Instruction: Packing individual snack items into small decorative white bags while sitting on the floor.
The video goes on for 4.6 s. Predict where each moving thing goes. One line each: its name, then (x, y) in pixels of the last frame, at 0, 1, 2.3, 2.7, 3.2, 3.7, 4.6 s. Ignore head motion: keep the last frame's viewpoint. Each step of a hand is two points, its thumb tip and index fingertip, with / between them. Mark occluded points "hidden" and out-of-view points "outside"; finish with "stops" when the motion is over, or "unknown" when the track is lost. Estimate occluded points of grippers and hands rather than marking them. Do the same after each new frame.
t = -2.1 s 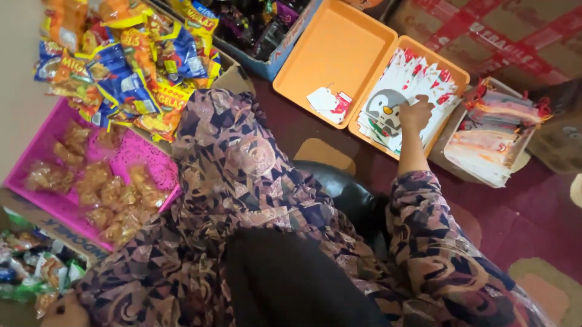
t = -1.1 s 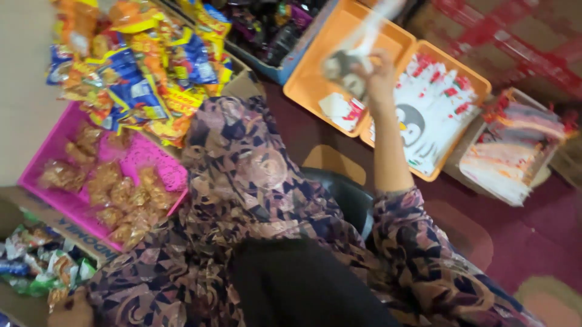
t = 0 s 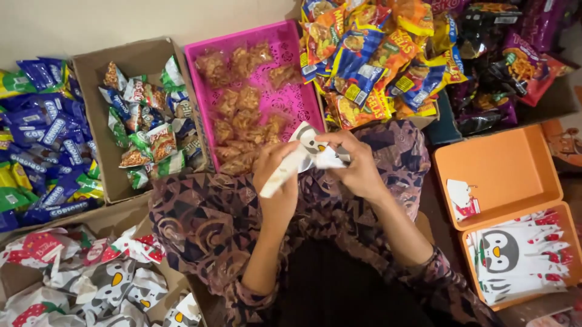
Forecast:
white penguin gift bag: (309, 150) (277, 159) (263, 172) (260, 178) (256, 165) (258, 156) (268, 172)
clear packet of brown crackers: (275, 126) (275, 126) (275, 126) (275, 126) (275, 126) (272, 122) (263, 175)
left hand: (299, 157)/(300, 143) (253, 167)/(256, 159) (269, 173)/(268, 171) (245, 196)/(249, 178) (242, 182)/(239, 160) (245, 173)/(242, 152) (261, 190)/(258, 166)
right hand: (322, 165)/(315, 138) (296, 166)/(290, 162) (290, 165)/(280, 168) (287, 173)/(279, 181) (285, 123)/(281, 116) (269, 131)/(277, 114) (275, 171)/(264, 168)

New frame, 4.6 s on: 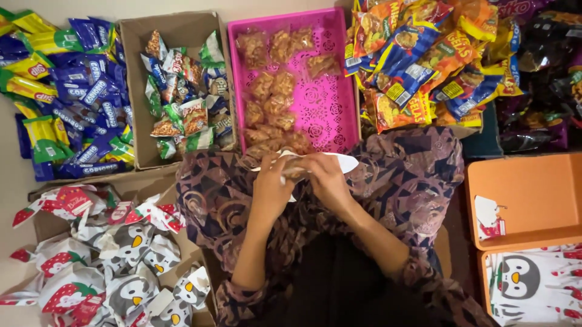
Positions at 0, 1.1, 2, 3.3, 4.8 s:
white penguin gift bag: (300, 167) (305, 167) (293, 163) (142, 148) (283, 174)
clear packet of brown crackers: (294, 169) hidden hidden (131, 146) hidden
left hand: (290, 184)/(290, 158) (285, 195)/(290, 170) (281, 194)/(286, 161) (136, 170)/(104, 141) (271, 204)/(260, 165)
right hand: (308, 168)/(298, 163) (295, 169)/(296, 171) (288, 181)/(284, 176) (191, 126)/(184, 120) (275, 198)/(265, 186)

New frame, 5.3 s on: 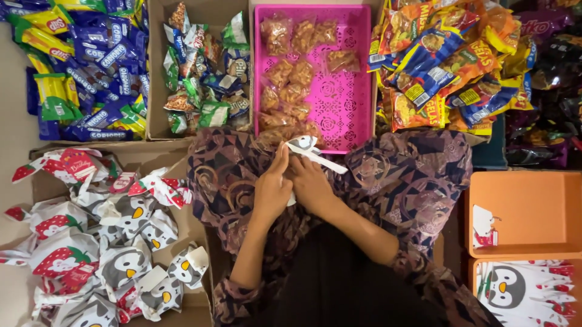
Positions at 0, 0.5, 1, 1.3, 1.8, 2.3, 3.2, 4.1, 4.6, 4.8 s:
white penguin gift bag: (302, 153) (288, 151) (286, 156) (253, 158) (151, 88) (121, 81) (272, 158) (304, 166) (292, 162) (294, 162)
small green and white nut packet: hidden hidden hidden hidden (175, 92) (140, 86) hidden hidden hidden hidden
green and yellow snack bar: (131, 120) (131, 120) (131, 120) (131, 120) (131, 108) (130, 106) (291, 163) (317, 177) (310, 167) (305, 174)
left hand: (286, 184)/(288, 143) (294, 178)/(296, 137) (286, 174)/(286, 134) (240, 162)/(240, 122) (127, 117)/(117, 109) (130, 110)/(86, 97) (282, 167)/(269, 144) (307, 181)/(305, 164) (301, 180)/(305, 166) (300, 180)/(308, 162)
right hand: (292, 181)/(288, 174) (295, 158)/(289, 152) (285, 145)/(282, 133) (268, 151)/(259, 153) (173, 88)/(156, 76) (144, 78)/(120, 65) (303, 137)/(278, 148) (330, 177)/(328, 168) (318, 170)/(314, 159) (311, 174)/(312, 167)

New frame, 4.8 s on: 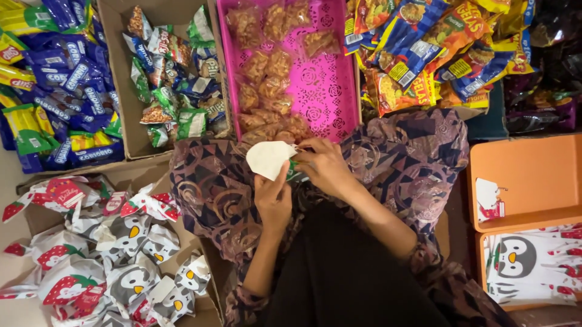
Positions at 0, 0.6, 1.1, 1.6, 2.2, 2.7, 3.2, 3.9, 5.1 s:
white penguin gift bag: (275, 160) (282, 163) (305, 150) (337, 157) (361, 170) (398, 175) (444, 215) (447, 211) (347, 184)
green and yellow snack bar: (293, 167) (301, 162) (318, 153) (343, 158) hidden hidden hidden hidden hidden
blue and white gift tag: hidden hidden hidden hidden (500, 191) (500, 191) (506, 196) (530, 178) (368, 168)
left hand: (282, 178)/(286, 160) (295, 173)/(252, 142) (304, 154)/(284, 122) (329, 155)/(338, 132) (360, 170)/(365, 148) (388, 180)/(397, 169) (435, 214)/(442, 203) (451, 201)/(443, 200) (349, 168)/(354, 173)
right hand: (295, 169)/(296, 162) (294, 169)/(302, 151) (333, 157)/(330, 156) (355, 158)/(350, 151) (356, 161)/(357, 154) (486, 154)/(489, 148) (515, 197)/(534, 200) (546, 185)/(547, 188) (381, 168)/(384, 160)

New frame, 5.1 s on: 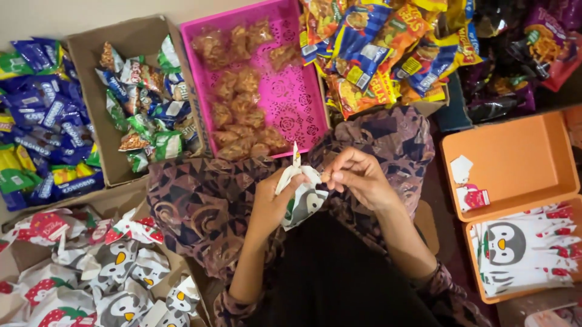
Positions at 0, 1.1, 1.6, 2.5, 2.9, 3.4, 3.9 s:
white penguin gift bag: (302, 195) (299, 189) (302, 172) (298, 183) (319, 178) (314, 169) (239, 188)
blue and white gift tag: (326, 176) (306, 177) (301, 147) (324, 174) (335, 186) (335, 159) (254, 166)
left hand: (301, 179)/(308, 184) (311, 184)/(304, 164) (300, 175)/(303, 162) (286, 174)/(295, 181) (313, 181)/(308, 183) (289, 196)/(283, 207) (209, 216)/(216, 218)
right hand: (334, 175)/(336, 167) (309, 176)/(323, 177) (318, 156)/(319, 142) (310, 180)/(307, 189) (316, 173)/(312, 169) (342, 125)/(347, 115) (371, 97)/(375, 91)

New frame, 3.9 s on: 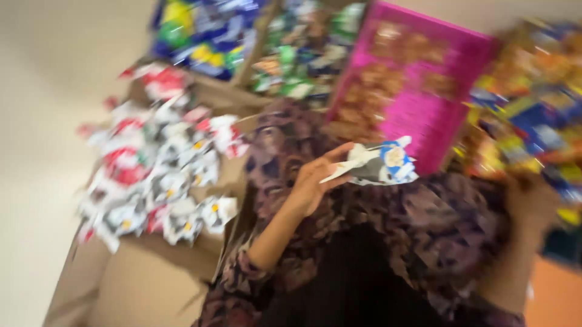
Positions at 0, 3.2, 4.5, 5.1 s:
white penguin gift bag: hidden outside outside (531, 162)
left hand: (332, 169)/(336, 174) (359, 109)/(361, 102) (460, 167)/(479, 155) (443, 175)/(461, 170)
right hand: (510, 176)/(518, 174) outside (518, 187)/(533, 182) (477, 221)/(492, 215)

